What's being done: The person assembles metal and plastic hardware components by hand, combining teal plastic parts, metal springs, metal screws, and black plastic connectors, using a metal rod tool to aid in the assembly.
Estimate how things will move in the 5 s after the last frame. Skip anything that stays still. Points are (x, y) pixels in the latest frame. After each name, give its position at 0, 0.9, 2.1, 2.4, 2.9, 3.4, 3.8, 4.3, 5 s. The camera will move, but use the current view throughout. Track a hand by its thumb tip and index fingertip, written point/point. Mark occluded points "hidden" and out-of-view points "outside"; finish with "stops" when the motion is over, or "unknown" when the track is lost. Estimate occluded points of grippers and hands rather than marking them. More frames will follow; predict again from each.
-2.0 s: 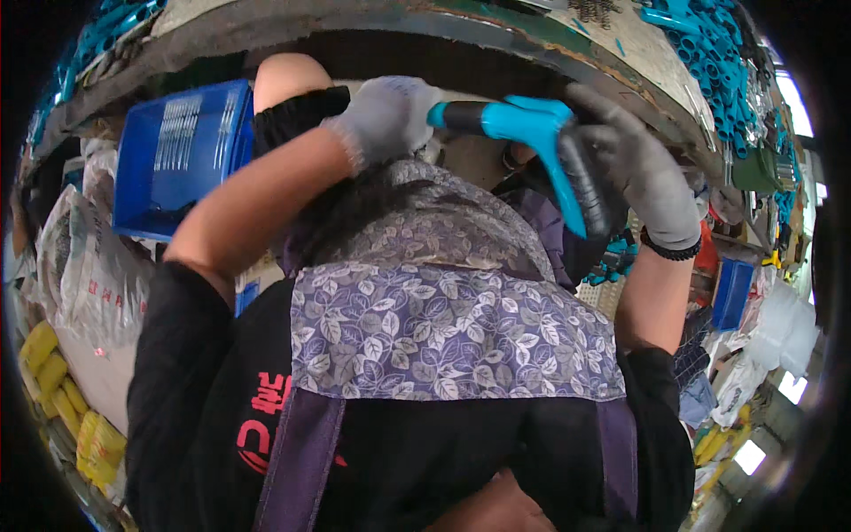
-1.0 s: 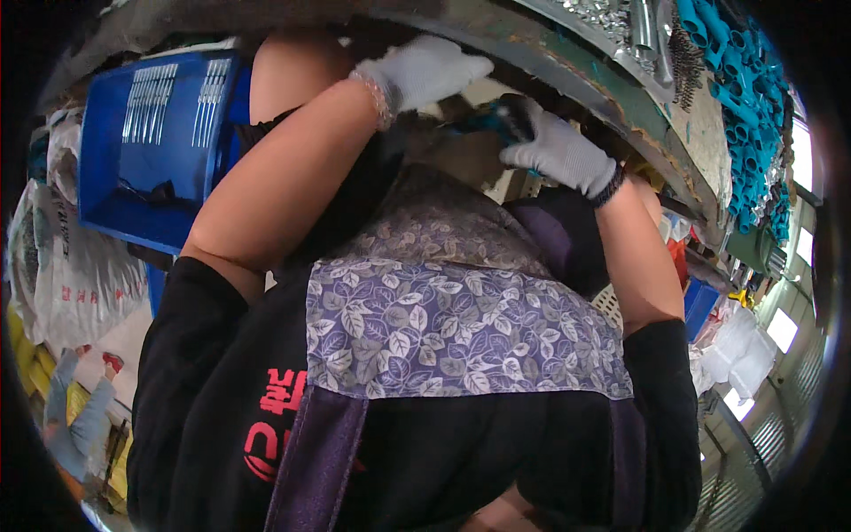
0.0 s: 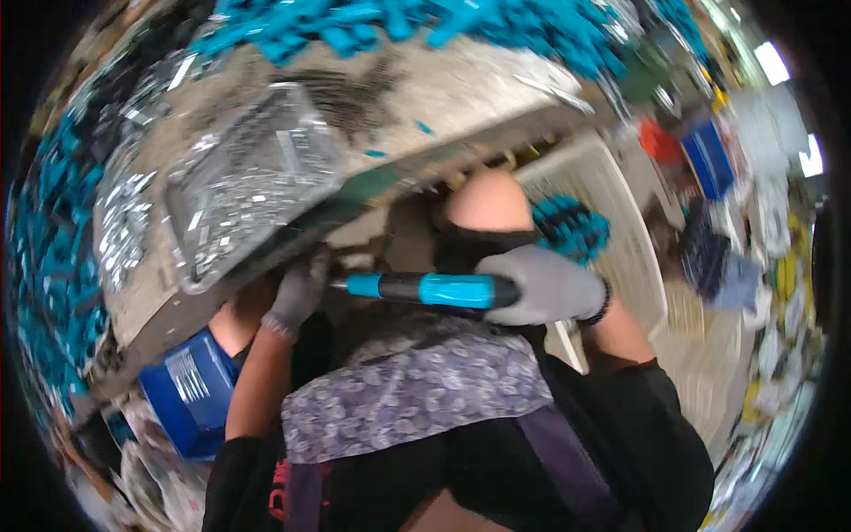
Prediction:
teal and black pistol-grip tool: (445, 289) (593, 180) hidden hidden hidden hidden hidden hidden hidden
long metal barrel tube: hidden hidden hidden hidden (143, 104) (86, 133) (223, 287) (358, 338) (336, 316)
short metal sleeve: hidden hidden hidden (207, 61) (217, 55) (239, 42) (307, 233) (371, 320) (344, 310)
left hand: (324, 251)/(335, 263) (267, 329)/(278, 307) (217, 306)/(217, 278) (154, 140)/(155, 127) (146, 144)/(153, 119) (101, 119)/(108, 114) (223, 296)/(223, 279) (383, 353)/(376, 330) (338, 297)/(344, 300)
right hand: (492, 315)/(488, 292) (609, 197)/(611, 192) (288, 119)/(274, 109) (235, 49)/(231, 54) (254, 49)/(251, 55) (229, 57)/(226, 42) (315, 255)/(306, 230) (382, 313)/(375, 300) (333, 275)/(336, 271)

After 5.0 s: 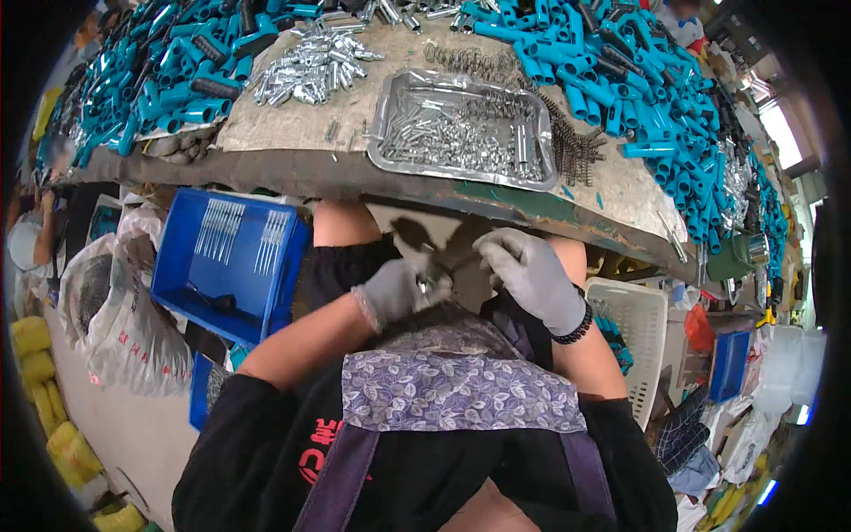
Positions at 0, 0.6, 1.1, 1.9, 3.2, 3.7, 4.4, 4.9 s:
long metal barrel tube: (419, 283) (386, 278) (349, 259) hidden (436, 314) (422, 322) (437, 316) (453, 298)
short metal sleeve: (429, 283) (413, 262) (392, 224) hidden (463, 306) (456, 308) (461, 309) (480, 291)
light wire coil spring: hidden (511, 82) (424, 202) hidden (490, 295) (480, 294) (488, 302) hidden
metal plunger rod: hidden hidden hidden (249, 236) (523, 286) (506, 286) (502, 292) (489, 285)
left hand: (434, 269)/(434, 276) (383, 274)/(385, 270) (352, 232)/(358, 232) (259, 250)/(258, 249) (436, 323)/(438, 302) (434, 331)/(432, 305) (437, 323)/(437, 307) (438, 312)/(441, 300)
right hand: (491, 244)/(485, 244) (523, 87)/(522, 84) (456, 198)/(445, 179) (444, 257)/(438, 240) (511, 290)/(516, 280) (490, 294)/(495, 282) (492, 296)/(486, 292) (509, 281)/(501, 275)

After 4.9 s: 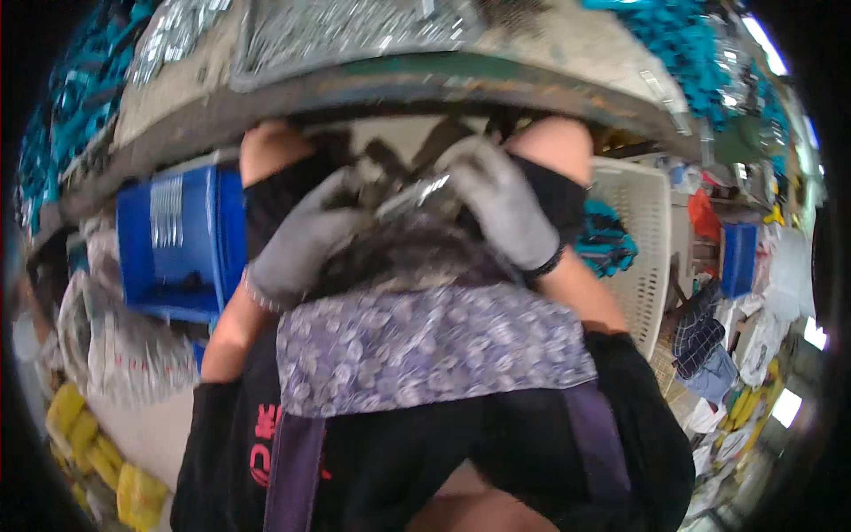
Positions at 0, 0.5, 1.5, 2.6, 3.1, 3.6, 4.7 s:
long metal barrel tube: (386, 210) (343, 220) (334, 258) (278, 264) (277, 263) (287, 270) (284, 244)
short metal sleeve: (419, 194) (386, 192) hidden hidden hidden hidden hidden
metal plunger rod: (430, 184) (411, 179) hidden hidden hidden hidden hidden
slotted teal plastic tube: hidden hidden (393, 223) (301, 189) (293, 200) (306, 216) (290, 142)
small metal catch piece: hidden hidden hidden (276, 61) (300, 172) hidden hidden
left hand: (371, 231)/(372, 215) (348, 222)/(349, 207) (345, 245)/(349, 220) (270, 195)/(310, 189) (275, 191)/(315, 188) (287, 210)/(331, 194) (272, 166)/(306, 143)
right hand: (455, 174)/(445, 169) (575, 12)/outside (416, 216)/(405, 197) (292, 57)/(275, 45) (310, 160)/(306, 150) (326, 199)/(320, 187) (370, 19)/(372, 12)

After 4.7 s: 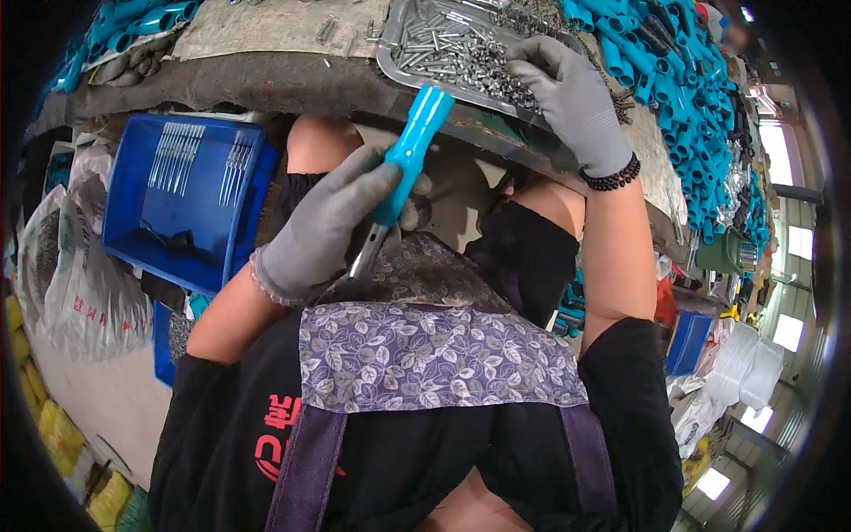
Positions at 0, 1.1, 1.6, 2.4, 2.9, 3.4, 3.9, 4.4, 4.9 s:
long metal barrel tube: (368, 251) (385, 240) (373, 242) (354, 245) (373, 249) (346, 271) (326, 286) (336, 294) (292, 136)
slotted teal plastic tube: (411, 153) (423, 140) (447, 141) (381, 131) (410, 137) (390, 161) (384, 186) (396, 190) (240, 40)
small metal screw: (509, 64) (442, 137) hidden hidden hidden hidden hidden hidden hidden
small metal fastener: hidden hidden hidden (501, 65) (433, 144) hidden hidden hidden hidden
left hand: (396, 173)/(415, 158) (403, 144)/(426, 132) (423, 183)/(430, 139) (343, 110)/(410, 128) (356, 114)/(440, 146) (337, 139)/(404, 194) (337, 172)/(410, 202) (337, 185)/(420, 215) (212, 38)/(273, 32)
right hand: (511, 71)/(508, 62) (471, 145)/(454, 127) (444, 168)/(442, 147) (499, 81)/(496, 70) (428, 154)/(432, 144) (404, 174)/(402, 150) (403, 200)/(401, 188) (407, 202)/(404, 190) (288, 163)/(296, 175)

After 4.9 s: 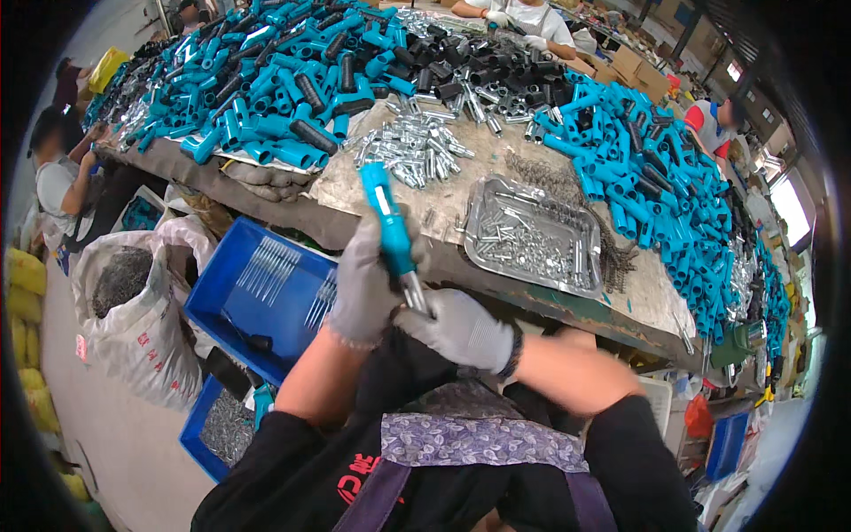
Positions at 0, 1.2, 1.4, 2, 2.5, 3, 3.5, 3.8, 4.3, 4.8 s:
long metal barrel tube: (415, 294) hidden hidden hidden hidden hidden hidden (440, 415) hidden hidden
slotted teal plastic tube: (387, 218) (524, 345) (524, 345) (537, 351) (540, 343) (506, 327) (493, 356) (471, 400) hidden hidden
black plastic sleeve: hidden (539, 328) (543, 321) (557, 325) (558, 342) (525, 316) (518, 346) (506, 376) (509, 373) (516, 380)
dark coil spring: hidden hidden hidden (629, 255) (600, 335) (549, 295) (547, 325) hidden hidden hidden
teal pistol-grip handle: hidden hidden hidden hidden hidden (679, 178) (607, 272) (588, 349) (585, 379) (598, 371)
left hand: (370, 210)/(407, 218) (527, 337)/(530, 345) (544, 325)/(537, 340) (562, 329)/(547, 342) (556, 357)/(562, 333) (524, 330)/(524, 309) (518, 360)/(515, 336) (499, 374)/(504, 381) (498, 394)/(502, 349) (508, 398)/(519, 367)
right hand: (411, 311)/(408, 319) (535, 344)/(546, 316) (621, 261)/(617, 252) (643, 264)/(643, 252) (593, 347)/(592, 333) (665, 191)/(674, 184) (608, 296)/(606, 260) (592, 356)/(589, 313) (590, 377)/(589, 344) (605, 388)/(590, 360)

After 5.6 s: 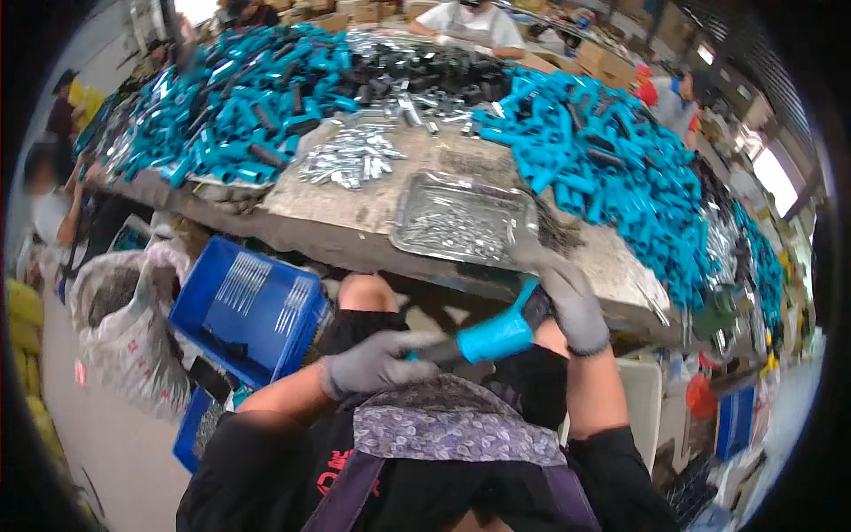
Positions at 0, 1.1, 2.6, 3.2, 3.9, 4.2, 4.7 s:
long metal barrel tube: hidden (338, 292) (411, 355) (413, 356) (420, 358) (436, 358) (442, 339)
slotted teal plastic tube: (416, 355) (303, 304) (371, 351) (373, 352) (382, 353) (406, 345) (462, 342)
black plastic sleeve: (440, 352) (261, 315) (329, 344) (331, 345) (340, 343) (364, 325) (482, 345)
teal pistol-grip handle: (512, 330) (231, 326) (284, 336) (287, 339) (288, 328) (297, 282) (515, 347)
metal nozzle tip: hidden (417, 225) (451, 360) (453, 359) (450, 365) (456, 371) (429, 338)
left hand: (431, 368)/(453, 349) (284, 290)/(314, 281) (415, 354)/(423, 339) (420, 357)/(428, 345) (426, 369)/(430, 352) (450, 358)/(457, 350) (444, 318)/(441, 316)
right hand: (537, 280)/(515, 269) (403, 235)/(397, 223) (455, 358)/(453, 335) (454, 362)/(455, 339) (450, 371)/(452, 356) (465, 370)/(450, 374) (506, 344)/(507, 343)

